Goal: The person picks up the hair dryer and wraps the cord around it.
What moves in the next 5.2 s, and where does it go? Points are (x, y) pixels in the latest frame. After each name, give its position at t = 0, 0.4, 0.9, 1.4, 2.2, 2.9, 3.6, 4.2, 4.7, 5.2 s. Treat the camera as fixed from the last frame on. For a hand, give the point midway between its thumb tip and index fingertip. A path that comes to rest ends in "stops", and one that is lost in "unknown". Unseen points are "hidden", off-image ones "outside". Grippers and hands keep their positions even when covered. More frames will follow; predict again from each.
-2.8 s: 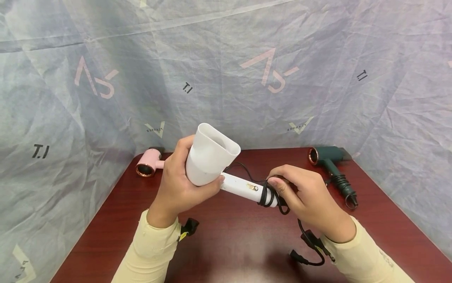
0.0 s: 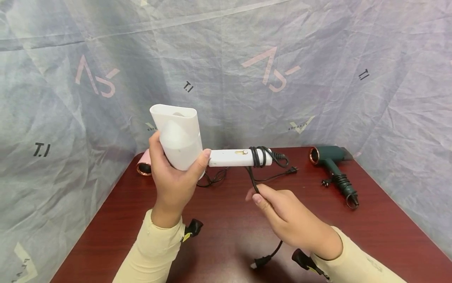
white hair dryer: (186, 150) (187, 150) (205, 154) (212, 163) (203, 168) (197, 159) (195, 156) (186, 150) (174, 147) (188, 150)
left hand: (190, 139) (189, 138) (206, 145) (216, 157) (210, 161) (204, 155) (201, 148) (191, 142) (178, 136) (189, 140)
right hand: (251, 201) (258, 199) (263, 190) (269, 187) (268, 191) (258, 193) (255, 193) (246, 194) (241, 206) (256, 208)

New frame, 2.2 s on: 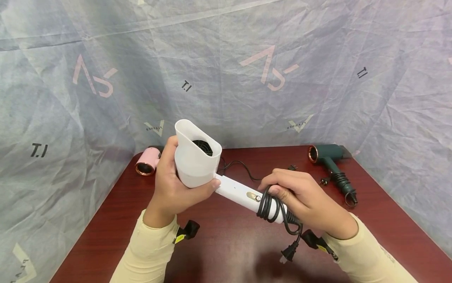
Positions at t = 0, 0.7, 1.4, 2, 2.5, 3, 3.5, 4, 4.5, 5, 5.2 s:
white hair dryer: (201, 168) (195, 159) (193, 156) (183, 150) (172, 147) (185, 150) (211, 159) (218, 172) (212, 174) (204, 170) (203, 168)
left hand: (207, 161) (201, 155) (199, 148) (188, 142) (175, 136) (186, 140) (211, 153) (219, 164) (220, 167) (212, 164) (210, 160)
right hand: (266, 191) (256, 192) (253, 193) (244, 194) (239, 205) (254, 208) (263, 196) (270, 190) (266, 192) (260, 193) (256, 195)

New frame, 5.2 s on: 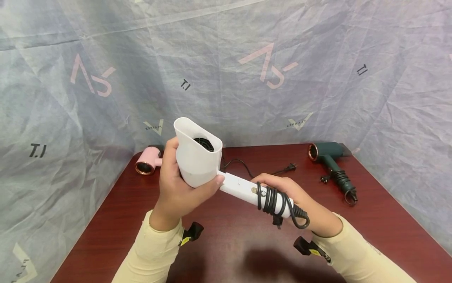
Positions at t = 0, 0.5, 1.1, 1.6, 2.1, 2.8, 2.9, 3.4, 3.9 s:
white hair dryer: (202, 167) (200, 161) (197, 156) (199, 156) (210, 155) (230, 171) (230, 171) (233, 172) (232, 165)
left hand: (208, 159) (205, 153) (202, 148) (202, 147) (208, 149) (230, 167) (231, 168) (236, 170) (233, 163)
right hand: (255, 193) (257, 196) (248, 192) (246, 195) (251, 190) (262, 184) (262, 186) (249, 194) (246, 196)

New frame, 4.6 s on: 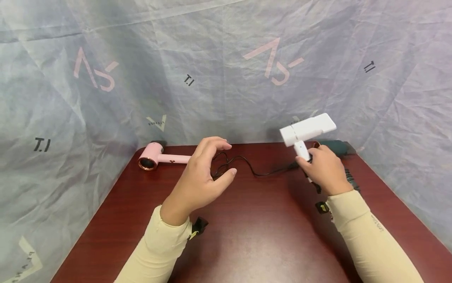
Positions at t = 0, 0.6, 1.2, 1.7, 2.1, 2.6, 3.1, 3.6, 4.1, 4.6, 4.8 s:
white hair dryer: (301, 134) (295, 147) (290, 153) stops
pink hair dryer with black nozzle: (155, 156) (155, 156) (155, 156) (155, 156) (155, 156) (155, 156) (167, 155) (160, 161) (150, 168) (142, 164) (135, 158)
left hand: (233, 160) (237, 164) (238, 167) (239, 168) (239, 168) (184, 151) (155, 149) (152, 169) (148, 176) (137, 166) (133, 160)
right hand: (304, 162) (302, 167) (295, 172) (296, 165) (291, 174) (289, 179) (279, 196) stops

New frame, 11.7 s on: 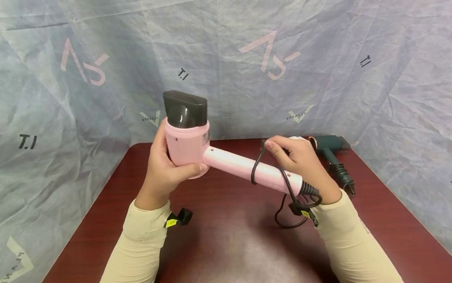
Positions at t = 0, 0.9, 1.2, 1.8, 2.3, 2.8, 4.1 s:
pink hair dryer with black nozzle: (196, 149) (174, 132) (170, 133) (168, 133) (168, 130) (193, 142) (197, 155)
left hand: (197, 141) (181, 128) (176, 127) (173, 126) (174, 123) (194, 132) (198, 147)
right hand: (267, 151) (243, 173) (241, 177) (241, 181) (243, 174) (255, 166) (262, 163)

